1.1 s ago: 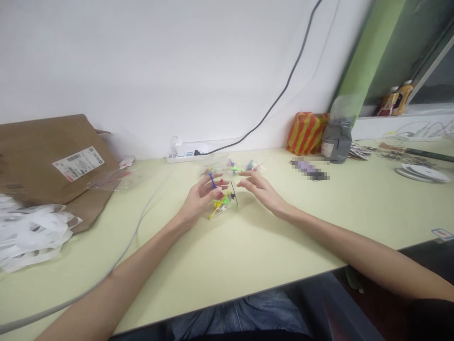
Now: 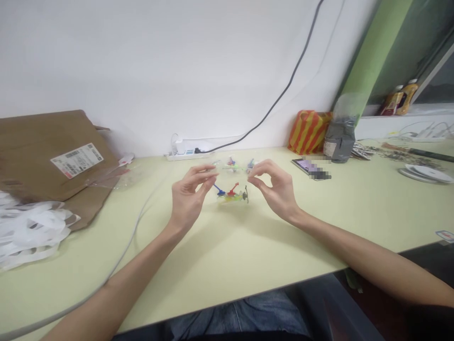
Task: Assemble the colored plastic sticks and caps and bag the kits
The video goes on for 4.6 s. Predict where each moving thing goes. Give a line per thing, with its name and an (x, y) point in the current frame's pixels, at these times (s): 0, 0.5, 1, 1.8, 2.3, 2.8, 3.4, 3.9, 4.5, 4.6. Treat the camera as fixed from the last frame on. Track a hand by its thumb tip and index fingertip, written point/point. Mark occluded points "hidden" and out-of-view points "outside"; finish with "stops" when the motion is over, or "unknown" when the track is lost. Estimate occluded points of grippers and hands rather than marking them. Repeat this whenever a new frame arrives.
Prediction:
clear bag of assembled colored sticks: (231, 189) (230, 194) (231, 196) (229, 197) (230, 193) (233, 185) (215, 187) (187, 178) (176, 184) (172, 187)
left hand: (217, 179)/(221, 175) (214, 177)/(217, 187) (212, 181)/(211, 167) (225, 193)/(225, 188) (219, 187)/(224, 189) (222, 193)/(229, 192) (202, 185)/(212, 176) (173, 167)/(182, 173) (186, 165)/(180, 169) (184, 166)/(177, 171)
right hand: (249, 177)/(250, 180) (251, 176)/(250, 184) (251, 178)/(246, 178) (239, 191)/(238, 184) (244, 184)/(245, 190) (245, 179)/(245, 184) (236, 196)/(230, 187) (243, 186)/(238, 172) (241, 192)/(234, 177) (240, 195)/(231, 181)

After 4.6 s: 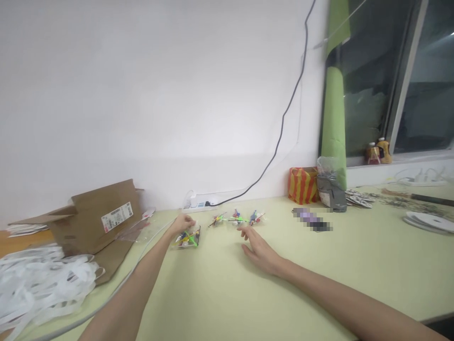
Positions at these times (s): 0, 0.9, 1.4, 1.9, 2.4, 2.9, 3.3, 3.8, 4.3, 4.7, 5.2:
clear bag of assembled colored sticks: (188, 239) (197, 230) stops
clear plastic bag: (257, 218) (257, 218) (257, 218) (257, 218) (257, 218) (257, 216) (257, 216) (266, 214) (279, 218) (267, 233) (237, 245)
red plastic stick: hidden hidden hidden hidden hidden hidden hidden hidden hidden (264, 229) (236, 244)
red plastic cap: hidden hidden hidden hidden hidden hidden hidden hidden hidden (268, 227) (236, 244)
blue plastic stick with cap: hidden hidden hidden hidden hidden hidden hidden hidden hidden (272, 239) (234, 260)
left hand: (200, 219)/(193, 223) (224, 247)/(220, 260) (218, 253)/(211, 267) (216, 254)/(207, 263) (218, 254)/(208, 263) (219, 254)/(208, 261) (219, 254)/(208, 261) (219, 254)/(209, 261) (220, 253)/(209, 263) (220, 254)/(210, 263) (222, 252)/(214, 262)
right hand: (246, 248)/(238, 233) (249, 251)/(240, 246) (248, 252)/(239, 249) (266, 233)/(258, 223) (265, 233)/(262, 217) (271, 229)/(265, 215) (261, 228)/(259, 217) (280, 212)/(275, 212) (292, 210)/(296, 206) (276, 218)/(276, 208) (253, 229)/(256, 222)

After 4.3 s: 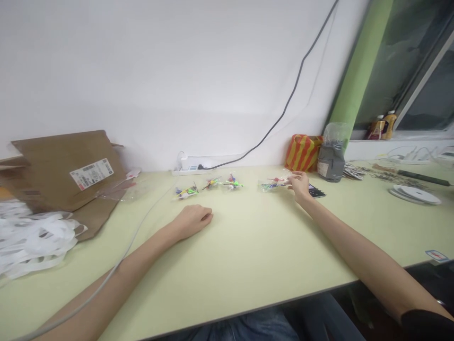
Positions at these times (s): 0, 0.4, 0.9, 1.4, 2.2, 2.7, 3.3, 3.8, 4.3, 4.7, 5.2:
clear plastic bag: (275, 184) (264, 197) (235, 207) (278, 173) (193, 175) (224, 181) (222, 184) (220, 185) (219, 182) (227, 184) (228, 185)
red plastic stick: hidden (259, 194) (231, 207) (238, 208) stops
red plastic cap: hidden (262, 192) (230, 207) (242, 207) stops
blue plastic stick with cap: hidden (267, 203) (229, 221) (234, 219) stops
left hand: (212, 215)/(201, 223) (212, 215)/(202, 224) (214, 213)/(206, 223) (215, 213)/(207, 221) (214, 197)/(218, 201) (220, 200)/(227, 210) (217, 197)/(221, 214) (215, 196)/(219, 213) (215, 196)/(220, 212) (220, 201)/(224, 218) (217, 201)/(219, 218)
right hand: (288, 177)/(292, 174) (272, 183)/(273, 174) (250, 192)/(253, 185) (286, 169)/(290, 166) (238, 216)/(227, 206) (241, 205)/(238, 211) (243, 200)/(241, 209) (241, 205)/(243, 209) (245, 196)/(246, 204) (246, 195)/(244, 203) (248, 193)/(248, 202)

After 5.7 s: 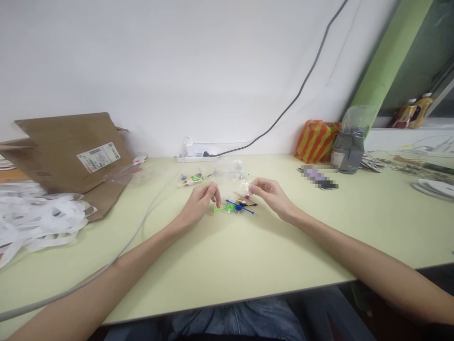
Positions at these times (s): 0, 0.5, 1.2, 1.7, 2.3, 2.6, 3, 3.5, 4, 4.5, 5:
clear plastic bag: (232, 177) (263, 168) (262, 175) stops
red plastic stick: (243, 196) (243, 196) (243, 196) (250, 194) (244, 184) (241, 191) (239, 197) (238, 200) (237, 204) (241, 212) (251, 197)
red plastic cap: (247, 196) (247, 196) (247, 196) (253, 194) (249, 186) (245, 193) (243, 199) (239, 202) (237, 207) (238, 212) (229, 219)
green plastic stick with cap: (229, 207) (229, 207) (229, 207) (234, 206) (238, 196) stops
blue plastic stick with cap: (238, 207) (238, 207) (238, 207) (240, 208) (246, 201) (247, 191) stops
black plastic stick with cap: (248, 204) (248, 204) (248, 204) (248, 204) (252, 200) (252, 198) (253, 195) (255, 192) stops
yellow plastic stick with cap: (242, 202) (242, 202) (242, 202) (242, 202) (248, 195) hidden hidden hidden (252, 188) stops
left hand: (218, 185)/(219, 203) (220, 187)/(219, 206) (228, 209)/(225, 214) (227, 209)/(231, 211) (229, 212)/(241, 204) (228, 212)/(239, 201) (227, 210)/(237, 195) (240, 210)/(239, 200) (239, 214)/(238, 208) (246, 219)/(243, 217) (240, 214)/(233, 214)
right hand: (250, 187)/(250, 195) (277, 173)/(276, 176) (274, 181)/(273, 177) (254, 197)/(247, 198) (252, 188)/(245, 187) (248, 195)/(240, 196) (246, 201)/(239, 204) (240, 205)/(240, 204) (240, 207)/(241, 212) (240, 205)/(241, 215) (249, 187)/(256, 199)

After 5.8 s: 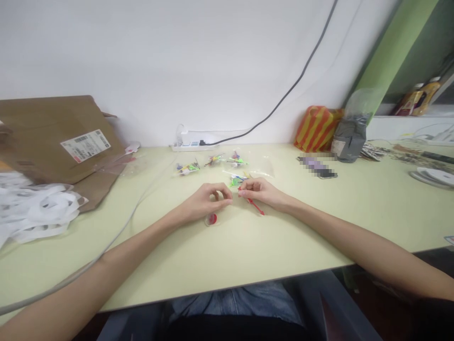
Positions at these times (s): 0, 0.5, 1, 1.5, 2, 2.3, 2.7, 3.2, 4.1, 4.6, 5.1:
clear plastic bag: (260, 166) (260, 166) (260, 166) (260, 166) (267, 156) stops
red plastic stick: (252, 203) (252, 203) (251, 205) (247, 202) (247, 202) (247, 202) (247, 202) (247, 192) (246, 192) (236, 194) (233, 193)
red plastic cap: (212, 219) (215, 203) (217, 189) (217, 189) (217, 190) (218, 189) (220, 190) (220, 190) (231, 186) stops
green plastic stick with cap: (235, 182) (235, 182) (235, 182) (235, 182) (235, 182) (235, 182) (252, 174) (256, 174) stops
left hand: (233, 202)/(231, 204) (224, 210)/(220, 210) (222, 192)/(224, 193) (219, 192)/(223, 194) (218, 193)/(222, 194) (218, 192)/(223, 194) (219, 193)/(226, 194) (221, 193)/(221, 193) (222, 199)/(236, 193) stops
right hand: (240, 194)/(244, 198) (239, 195)/(244, 198) (240, 194)/(236, 189) (242, 185)/(228, 181) (262, 167)/(259, 161) (238, 189)/(227, 181) (253, 179)/(247, 178) (247, 196)/(257, 201) (248, 191)/(246, 193) (244, 193)/(233, 194) (249, 186)/(240, 189)

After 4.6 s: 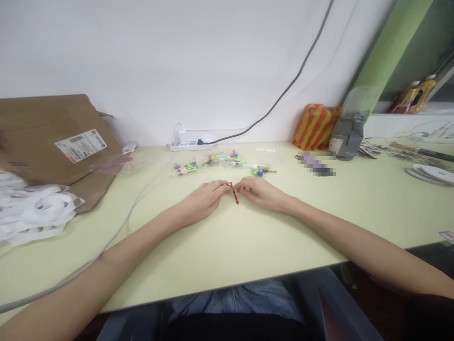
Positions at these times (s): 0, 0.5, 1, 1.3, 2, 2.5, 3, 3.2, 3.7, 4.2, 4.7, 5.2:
green plastic stick with cap: (255, 173) (255, 174) (254, 174) (250, 172) (245, 173) (242, 165) (227, 181) (223, 185) (228, 193) (227, 194) (228, 195) (234, 194)
left hand: (219, 198)/(235, 192) (220, 198)/(236, 193) (218, 199)/(236, 194) (219, 199)/(235, 191) (219, 199)/(234, 194) (224, 194)/(230, 181) (226, 188)/(229, 179) (227, 187)/(224, 188) (233, 200)/(224, 197) (230, 200)/(224, 200) (236, 203)/(224, 199) (235, 203)/(230, 200)
right hand: (243, 192)/(232, 193) (247, 185)/(238, 188) (257, 178)/(253, 176) (259, 177)/(248, 171) (256, 180)/(247, 178) (252, 179)/(238, 172) (243, 185)/(232, 180) (239, 192)/(226, 184) (229, 199)/(233, 196) (229, 203)/(232, 200) (230, 198)/(229, 191) (230, 199)/(238, 199)

